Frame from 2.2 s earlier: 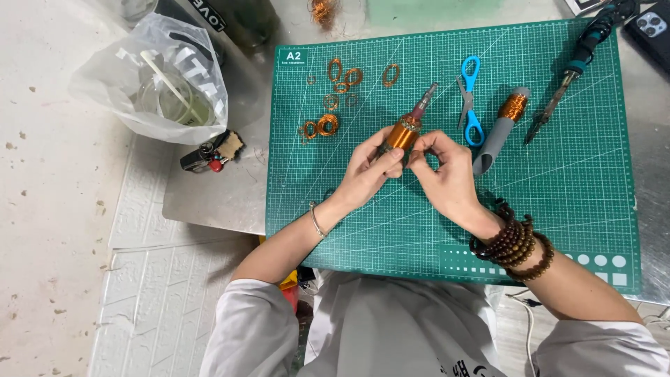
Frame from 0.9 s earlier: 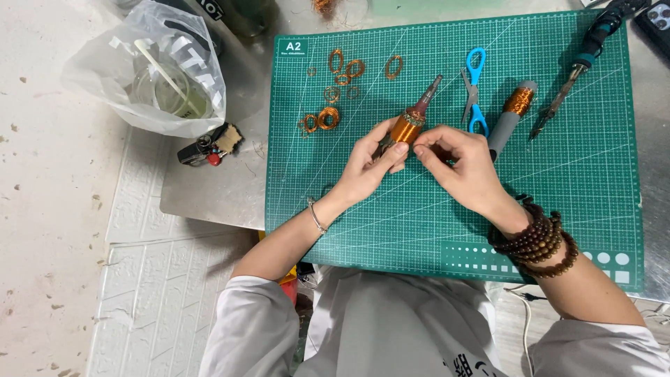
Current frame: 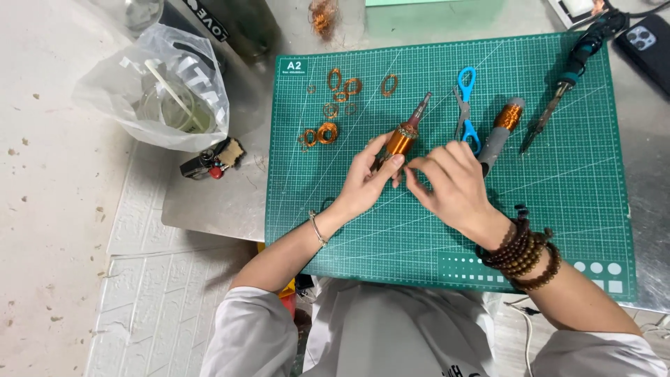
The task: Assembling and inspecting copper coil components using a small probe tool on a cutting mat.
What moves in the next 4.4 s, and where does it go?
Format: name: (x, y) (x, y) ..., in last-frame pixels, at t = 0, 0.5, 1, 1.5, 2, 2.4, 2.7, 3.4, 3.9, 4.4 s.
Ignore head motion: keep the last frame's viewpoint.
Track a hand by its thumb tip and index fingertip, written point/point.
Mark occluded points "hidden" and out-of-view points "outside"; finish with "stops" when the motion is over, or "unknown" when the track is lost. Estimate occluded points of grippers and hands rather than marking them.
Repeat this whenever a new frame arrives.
copper-wound tool with pointed tip: (401, 141) (401, 143) (391, 133) (387, 132) (402, 144) (404, 147) (409, 154) (391, 141) (379, 133) (372, 126)
left hand: (398, 158)/(403, 131) (398, 160)/(404, 136) (391, 152)/(397, 131) (387, 151)/(390, 125) (400, 161)/(402, 131) (403, 163)/(406, 133) (405, 169)/(410, 137) (390, 163)/(396, 133) (378, 151)/(389, 126) (374, 146)/(378, 122)
right hand: (408, 169)/(411, 164) (416, 165)/(414, 163) (418, 167)/(424, 171) (415, 166)/(410, 142) (413, 171)/(409, 173) (411, 172)/(408, 175) (411, 173)/(406, 176) (440, 145)/(434, 154) (482, 126)/(476, 132) (491, 123)/(490, 118)

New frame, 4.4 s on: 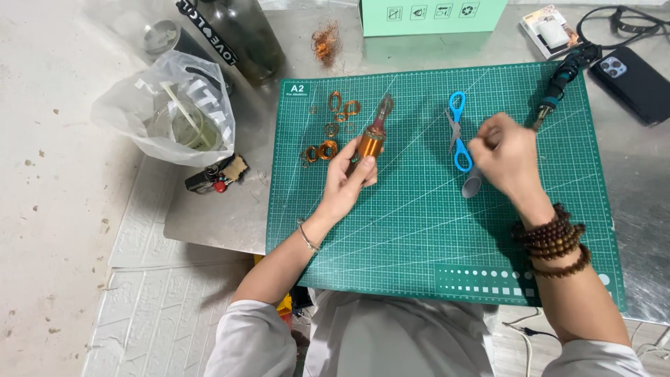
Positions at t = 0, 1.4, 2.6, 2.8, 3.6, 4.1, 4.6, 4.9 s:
copper-wound tool with pointed tip: (371, 143) (400, 161) (365, 140) (361, 136) (347, 131) (342, 128) (335, 126) (334, 125)
left hand: (373, 161)/(377, 140) (401, 176)/(402, 152) (366, 156)/(375, 138) (363, 152)/(370, 136) (348, 143)/(356, 128) (343, 141)/(351, 125) (336, 139)/(344, 127) (335, 139)/(343, 125)
right hand: (481, 142)/(480, 138) (412, 181)/(409, 187) (444, 163)/(441, 168) (448, 162)/(445, 166) (478, 145)/(480, 149) (496, 135)/(498, 143) (516, 126)/(522, 134) (534, 123)/(539, 129)

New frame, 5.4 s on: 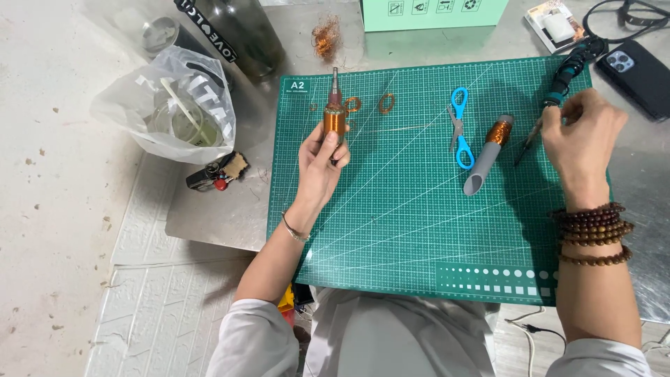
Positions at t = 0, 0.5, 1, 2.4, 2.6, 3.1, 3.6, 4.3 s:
copper-wound tool with pointed tip: (334, 120) (334, 123) (375, 144) (377, 146) (378, 147) (381, 148) (383, 151) (383, 144)
left hand: (335, 134)/(343, 122) (339, 138)/(347, 128) (380, 160)/(376, 132) (380, 160)/(376, 134) (381, 162)/(375, 137) (387, 167)/(382, 146) (388, 168)/(385, 145) (378, 160)/(383, 129)
right hand: (554, 108)/(563, 121) (547, 114)/(564, 101) (429, 162)/(426, 140) (399, 159)/(401, 148) (404, 167)/(408, 150) (394, 165)/(389, 151) (393, 172)/(385, 169) (403, 169)/(395, 165)

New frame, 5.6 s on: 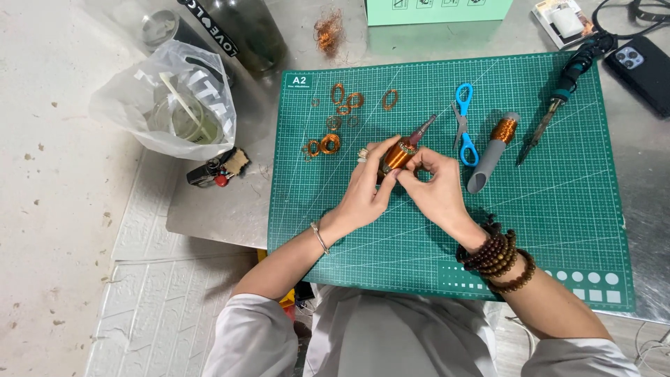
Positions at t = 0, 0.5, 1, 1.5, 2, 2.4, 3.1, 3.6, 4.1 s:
copper-wound tool with pointed tip: (399, 154) (395, 153) (364, 133) (352, 127) (334, 116) (319, 107) (351, 124) (367, 134) (358, 128)
left hand: (392, 170)/(396, 135) (389, 168)/(391, 135) (360, 151)/(361, 119) (346, 140)/(349, 111) (330, 129)/(332, 103) (315, 121)/(319, 104) (346, 136)/(350, 111) (361, 147)/(368, 119) (348, 140)/(360, 117)
right hand: (405, 172)/(404, 175) (417, 168)/(415, 172) (432, 159)/(430, 162) (441, 155)/(442, 159) (434, 159)/(441, 157) (455, 147)/(461, 145) (459, 128)/(466, 139) (482, 118)/(475, 113) (477, 113)/(479, 103)

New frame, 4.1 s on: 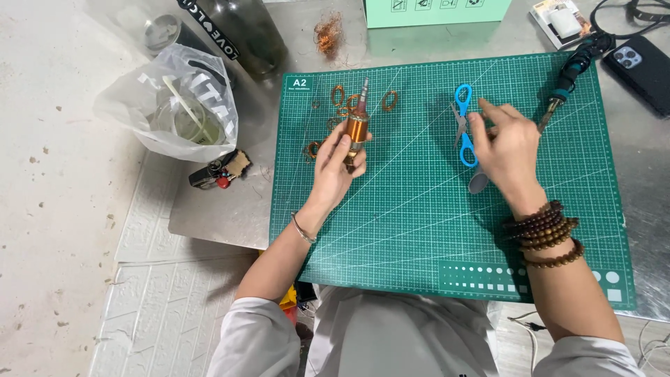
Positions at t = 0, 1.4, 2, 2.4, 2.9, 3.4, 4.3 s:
copper-wound tool with pointed tip: (357, 128) (361, 134) (379, 144) (390, 151) stops
left hand: (347, 139)/(359, 117) (358, 144)/(363, 121) (376, 155)/(379, 131) (387, 162)/(391, 136) (384, 157)/(392, 133) (389, 161)/(396, 133) (381, 158)/(396, 137)
right hand: (476, 112)/(477, 102) (449, 160)/(432, 125) (414, 206)/(406, 144) (407, 170)/(393, 171) (393, 169)/(388, 178) (398, 167)/(390, 177) (397, 162)/(388, 171)

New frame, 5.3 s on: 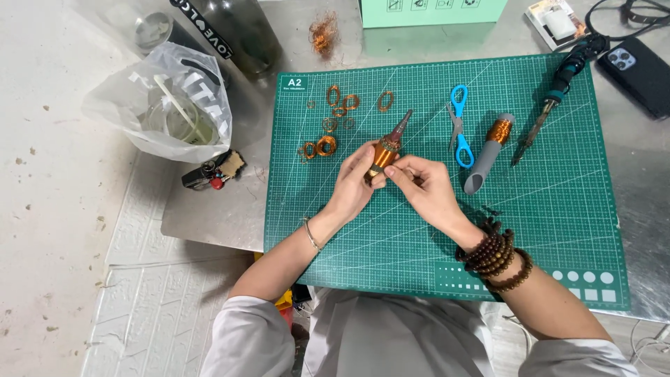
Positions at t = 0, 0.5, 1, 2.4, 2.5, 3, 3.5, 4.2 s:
left hand: (371, 150)/(393, 139) (371, 150)/(393, 146) (376, 158)/(386, 137) (381, 164)/(394, 142) (383, 169)/(394, 143) (383, 169)/(393, 145) (379, 155)/(390, 135) (379, 170)/(390, 142)

